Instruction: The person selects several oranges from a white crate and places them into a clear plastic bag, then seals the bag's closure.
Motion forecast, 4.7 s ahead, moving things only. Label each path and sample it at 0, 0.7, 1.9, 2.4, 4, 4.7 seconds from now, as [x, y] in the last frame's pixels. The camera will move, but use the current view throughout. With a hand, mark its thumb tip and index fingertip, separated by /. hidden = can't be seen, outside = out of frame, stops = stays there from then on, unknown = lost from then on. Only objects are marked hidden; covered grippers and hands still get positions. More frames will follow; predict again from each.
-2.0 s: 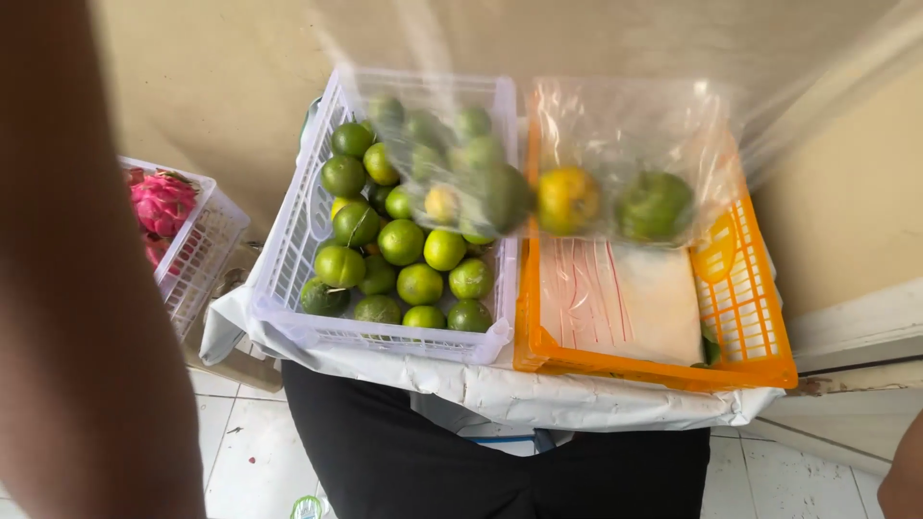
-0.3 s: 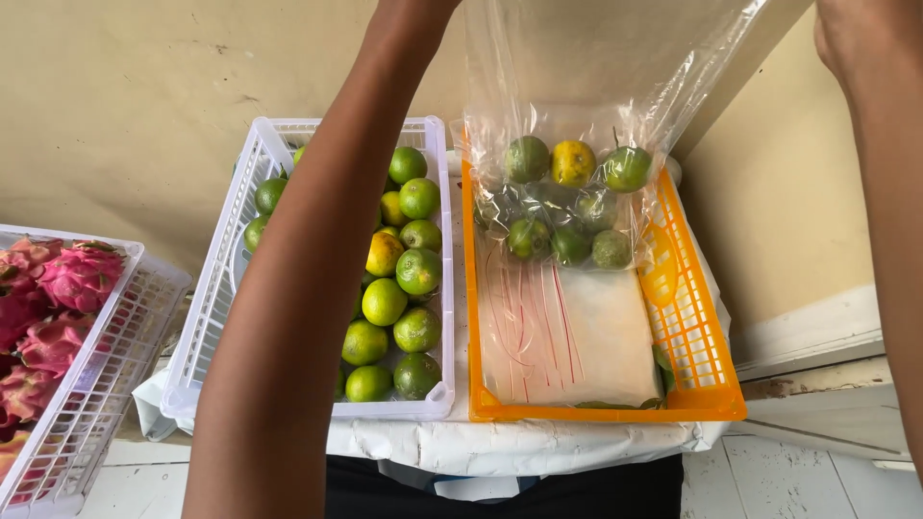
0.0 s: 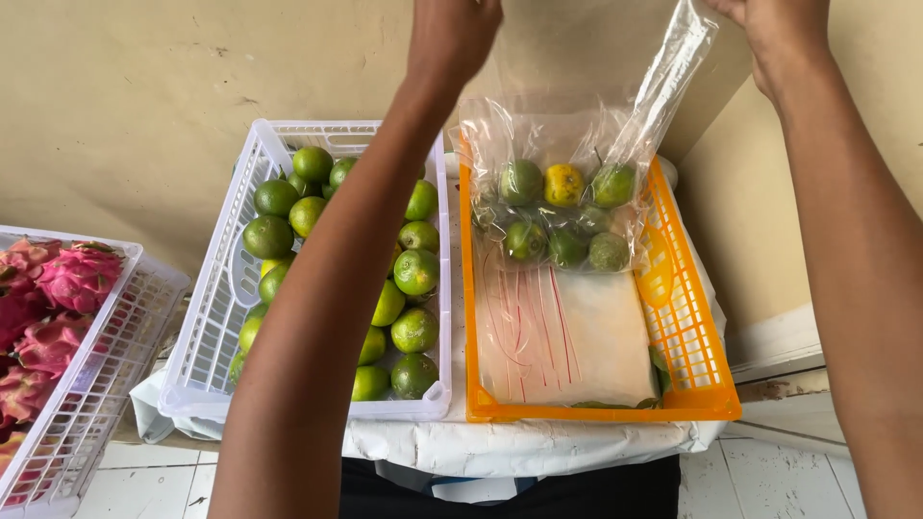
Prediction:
clear zip bag holding three oranges: [571, 133] [559, 136] [526, 173] stops
clear zip bag with red seal line: [562, 332] [562, 332] [562, 332] [576, 338] [781, 296] [495, 191]
left hand: outside [559, 104]/[542, 49] [392, 136]/[394, 123] [393, 212]/[384, 189] [501, 316]/[500, 210] [408, 181]/[401, 129]

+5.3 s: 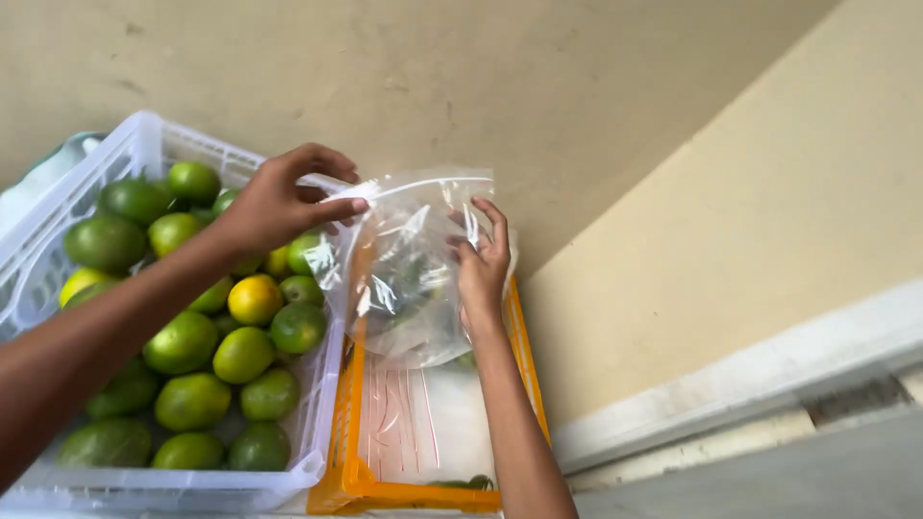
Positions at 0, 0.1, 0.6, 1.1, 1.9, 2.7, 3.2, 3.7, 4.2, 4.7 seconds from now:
clear zip bag with red seal line: [415, 267] [407, 279] [426, 273] [410, 270] [409, 274] [362, 293] [438, 253] [390, 256] [382, 251] [371, 262]
left hand: [357, 212]/[347, 172] [351, 229]/[346, 188] [334, 210]/[330, 209] [324, 157]/[327, 164] [333, 188]/[327, 185] [373, 269]/[368, 264] [395, 285]/[369, 272] [377, 267]/[382, 238] [337, 254]/[362, 206] [327, 258]/[334, 240]
right hand: [455, 249]/[477, 205] [446, 255]/[453, 220] [464, 240]/[474, 236] [449, 240]/[481, 226] [474, 242]/[486, 243] [417, 240]/[429, 248] [415, 273]/[461, 272] [385, 262]/[418, 233] [399, 259]/[416, 233] [402, 268]/[410, 257]

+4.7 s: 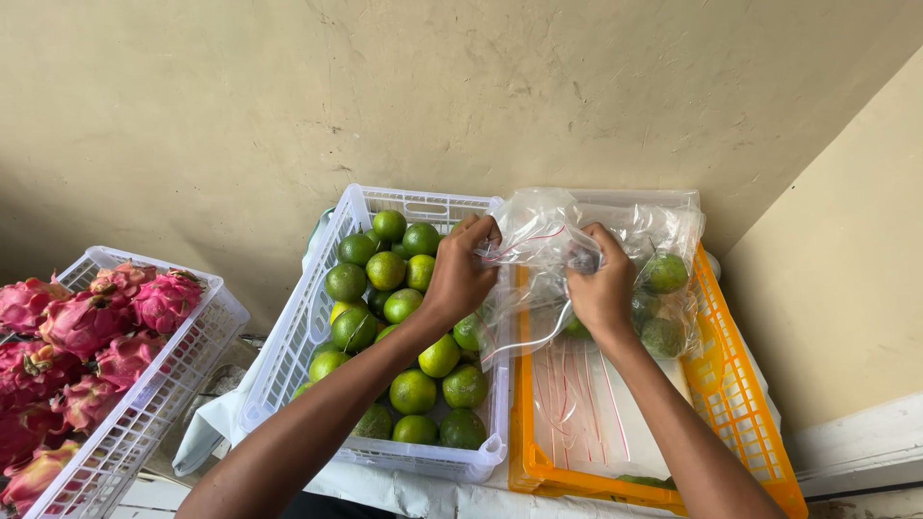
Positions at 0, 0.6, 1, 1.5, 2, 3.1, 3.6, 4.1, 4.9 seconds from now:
clear zip bag with red seal line: [531, 264] [523, 274] [528, 272] [523, 278] [515, 288] [517, 273] [530, 277] [538, 279] [525, 284]
left hand: [493, 268]/[492, 252] [509, 263]/[507, 257] [514, 266]/[511, 222] [509, 248]/[492, 259] [510, 260]/[486, 257] [500, 243]/[494, 229] [517, 284]/[514, 271] [508, 282]/[528, 255] [500, 280]/[508, 248]
right hand: [564, 261]/[567, 250] [543, 258]/[555, 257] [564, 261]/[570, 240] [553, 260]/[568, 253] [550, 259]/[568, 254] [541, 270]/[551, 260] [558, 277]/[561, 235] [558, 259]/[573, 249] [558, 278]/[553, 248]

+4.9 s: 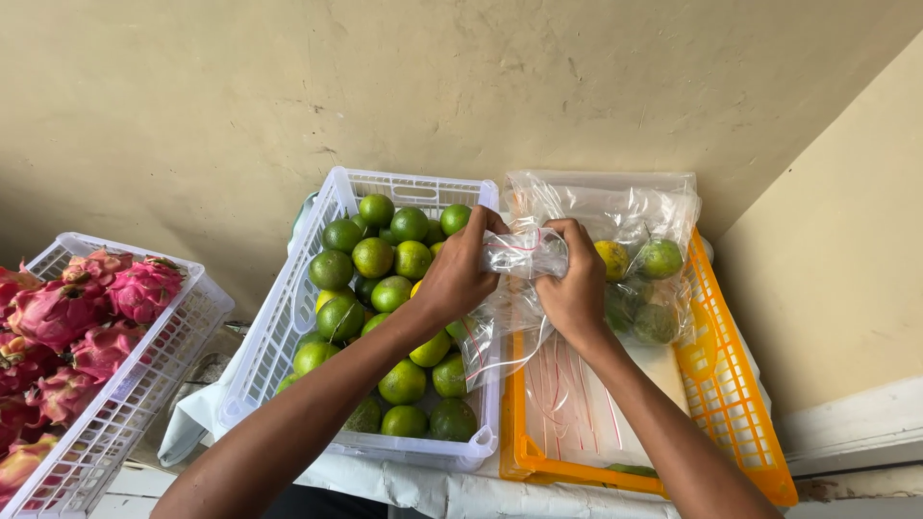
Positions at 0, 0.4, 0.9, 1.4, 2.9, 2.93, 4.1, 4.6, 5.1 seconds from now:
clear zip bag with red seal line: [516, 274] [511, 272] [523, 265] [525, 258] [520, 256] [520, 256] [523, 241] [516, 254] [522, 261]
left hand: [490, 270]/[499, 237] [484, 256]/[486, 233] [499, 257]/[494, 225] [496, 264]/[486, 229] [514, 265]/[496, 235] [516, 272]/[495, 235] [489, 258]/[480, 221] [512, 269]/[493, 236] [501, 290]/[495, 240]
right hand: [551, 267]/[546, 236] [506, 270]/[537, 220] [560, 259]/[566, 231] [563, 266]/[559, 219] [526, 269]/[548, 236] [530, 268]/[550, 237] [532, 262]/[553, 237] [522, 269]/[541, 241] [536, 268]/[560, 242]

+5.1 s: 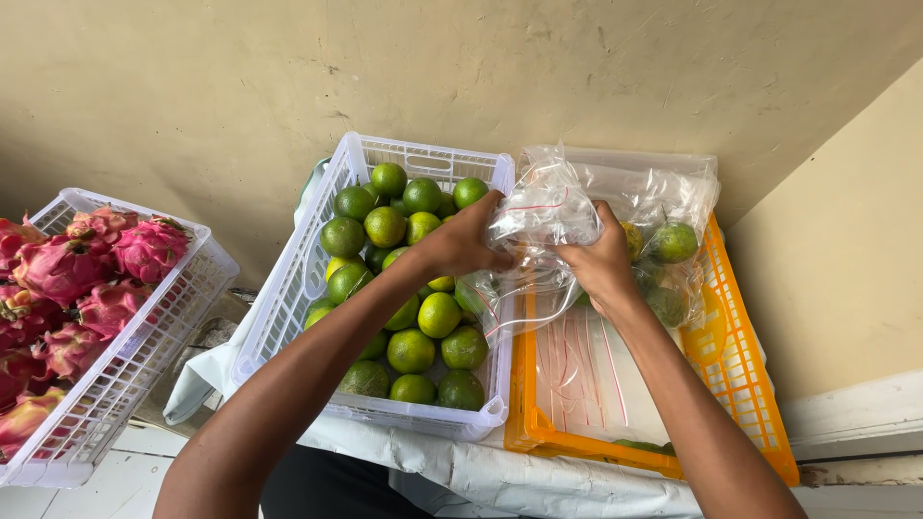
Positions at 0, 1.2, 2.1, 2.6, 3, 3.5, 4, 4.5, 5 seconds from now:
clear zip bag with red seal line: [537, 234] [534, 227] [525, 221] [507, 230] [505, 252] [515, 227] [450, 258] [397, 335] [399, 348]
left hand: [514, 261]/[510, 211] [506, 250]/[495, 172] [499, 221]/[475, 178] [465, 213]/[461, 194] [484, 245]/[465, 235] [485, 238]/[453, 191] [427, 241]/[399, 208] [392, 336]/[394, 281] [402, 366]/[411, 294]
right hand: [550, 241]/[575, 216] [589, 226]/[594, 216] [565, 229]/[591, 210] [551, 242]/[600, 171] [543, 260]/[562, 226] [575, 234]/[591, 205] [505, 256]/[512, 240] [412, 305]/[416, 299] [426, 305]/[423, 267]

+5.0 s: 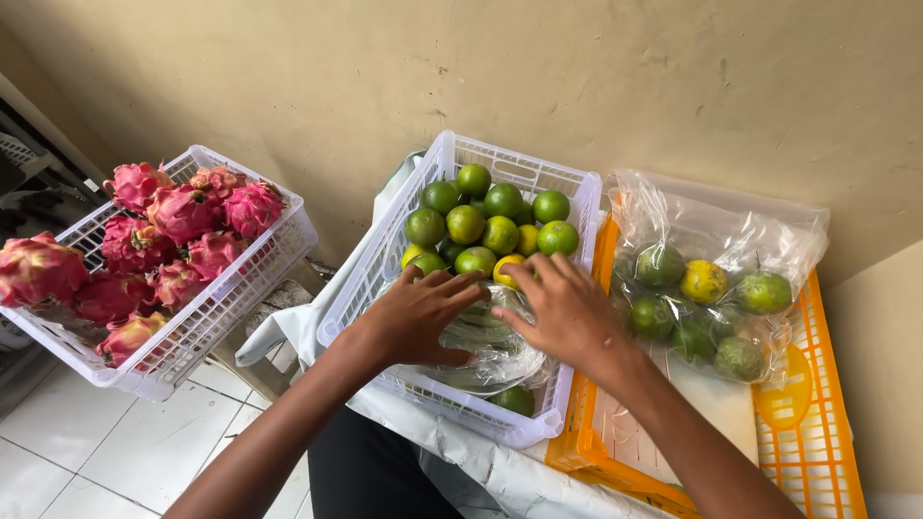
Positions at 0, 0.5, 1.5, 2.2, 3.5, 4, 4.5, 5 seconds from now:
clear zip bag with red seal line: [469, 343] [475, 337] [434, 318] [449, 330] [460, 326] [472, 336] stops
green orange with pale patch: [550, 299] [544, 296] [478, 350] [493, 332] [501, 346] [503, 355] stops
dark green orange: [551, 206] [551, 206] [551, 206] [551, 206] [551, 206] [551, 206] [542, 204] [537, 184]
left hand: [469, 361]/[489, 294] [478, 337]/[471, 340] [465, 316]/[457, 348] [470, 365]/[471, 310] [485, 377]/[478, 297] [480, 373]/[482, 336] stops
right hand: [503, 307]/[504, 270] [533, 314]/[533, 275] [490, 396]/[463, 317] [507, 354]/[473, 312] [491, 367]/[484, 339] [553, 221]/[552, 204] [531, 215]/[558, 188] [525, 221]/[575, 157]

